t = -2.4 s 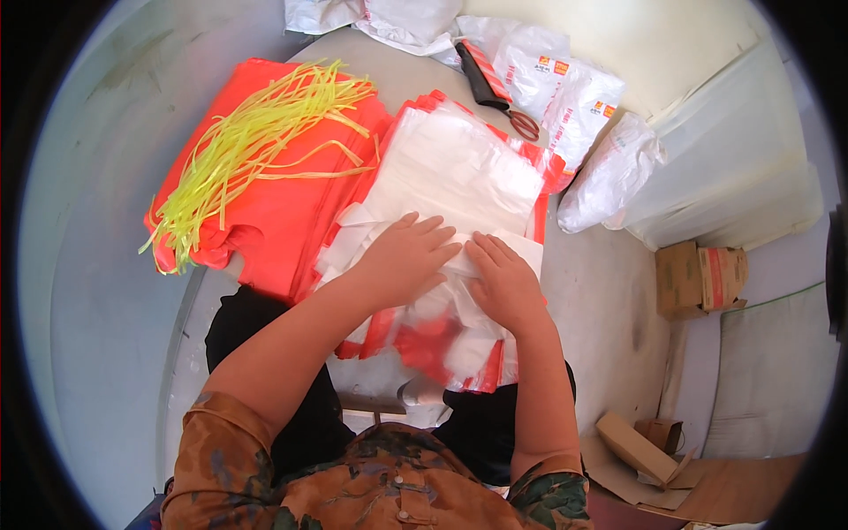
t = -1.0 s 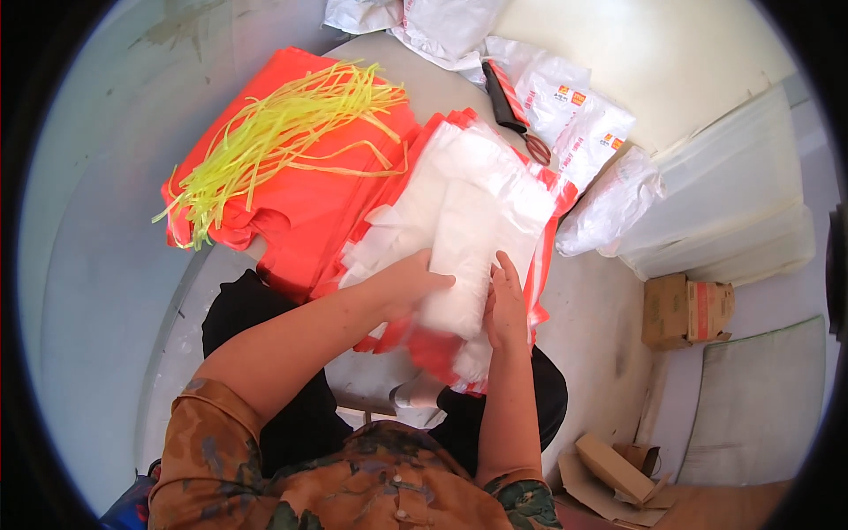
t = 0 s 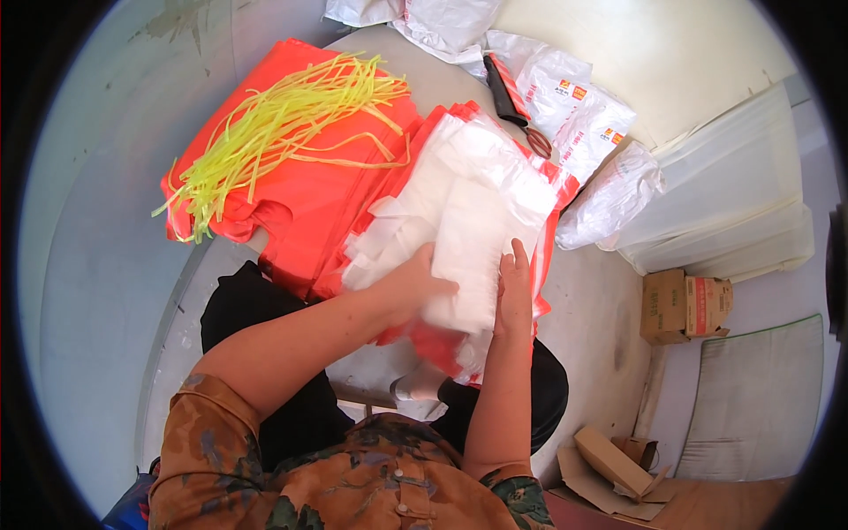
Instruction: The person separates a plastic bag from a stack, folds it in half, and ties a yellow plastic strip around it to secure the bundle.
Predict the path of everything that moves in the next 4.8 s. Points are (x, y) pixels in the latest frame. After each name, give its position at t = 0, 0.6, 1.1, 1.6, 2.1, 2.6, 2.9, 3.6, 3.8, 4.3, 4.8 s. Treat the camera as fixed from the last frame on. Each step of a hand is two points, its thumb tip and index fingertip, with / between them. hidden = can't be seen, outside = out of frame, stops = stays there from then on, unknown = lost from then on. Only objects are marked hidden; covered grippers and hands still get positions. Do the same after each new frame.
folded white plastic bag: (468, 256) (477, 262) (480, 267) (496, 265) (503, 279) (508, 274) (497, 297) stops
yellow plastic strip: (368, 164) (368, 164) (362, 159) (403, 189) (437, 280) (472, 276) (511, 285) (527, 295) (532, 299) (526, 289) (513, 259)
left hand: (456, 288)/(450, 252) (387, 210)/(385, 185) (353, 185)/(354, 171) (410, 191)/(421, 186) (500, 238)/(512, 262) (479, 271)/(477, 257) (468, 271)/(471, 268) (469, 260)/(472, 259) (474, 274)/(484, 271) (497, 300)/(509, 301) (504, 265)/(509, 264)
right hand: (505, 255)/(514, 240) (491, 272)/(510, 237) (495, 278)/(501, 251) (508, 281)/(508, 259) (522, 289)/(536, 248) (528, 293)/(538, 263) (538, 298)/(534, 287) (550, 303)/(547, 298) (553, 305)/(551, 301) (529, 291)/(528, 275) (513, 293)/(519, 280)

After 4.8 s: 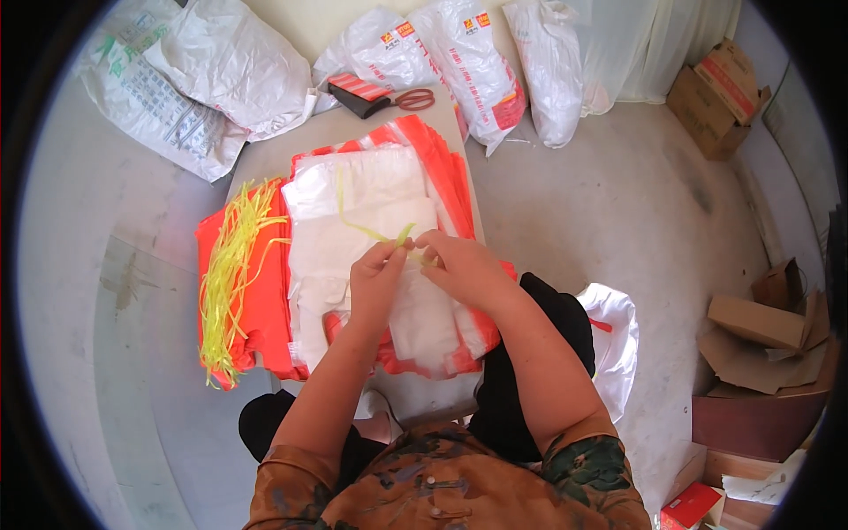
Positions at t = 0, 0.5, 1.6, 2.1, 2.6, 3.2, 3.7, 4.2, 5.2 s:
yellow plastic strip: (398, 242) (405, 258) (410, 271) (407, 267) (417, 270) (413, 265) (412, 262) (413, 269) (391, 272)
left hand: (401, 252)/(411, 244) (409, 265)/(407, 264) (393, 276)/(388, 279) (397, 277)/(397, 273) (409, 272)/(408, 251) (405, 269)/(403, 270) (405, 273)/(401, 268) (403, 272)/(402, 269) (389, 299)/(404, 287)
right hand: (428, 269)/(427, 252) (430, 261)/(416, 254) (427, 262)/(439, 266) (417, 273)/(428, 275) (414, 266)/(412, 262) (417, 271)/(406, 258) (424, 266)/(413, 256) (421, 273)/(411, 269) (441, 263)/(417, 229)

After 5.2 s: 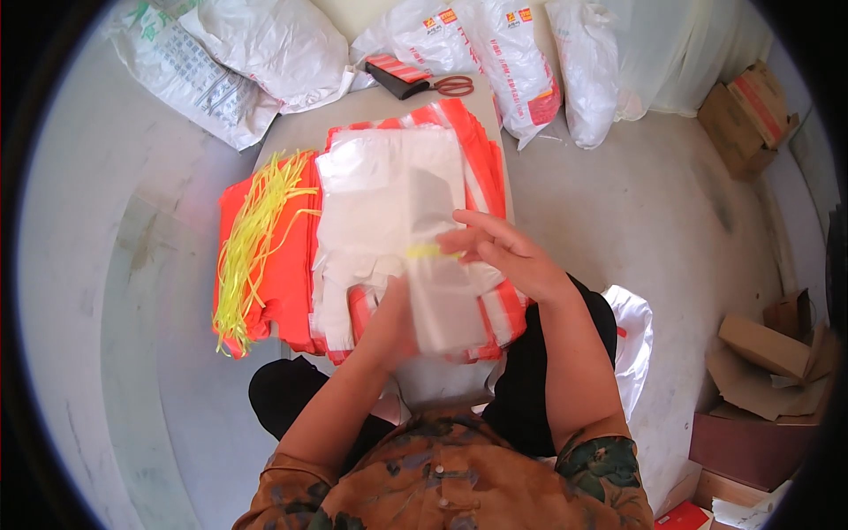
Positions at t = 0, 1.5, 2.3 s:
folded white plastic bag: (439, 261) (632, 301) (589, 366)
yellow plastic strip: (424, 250) (634, 292) (587, 367)
left hand: (418, 278)/(432, 269) (421, 386)/(427, 376) (400, 384)/(405, 378)
right hand: (477, 246)/(456, 210) (633, 339)/(641, 306) (567, 384)/(590, 372)

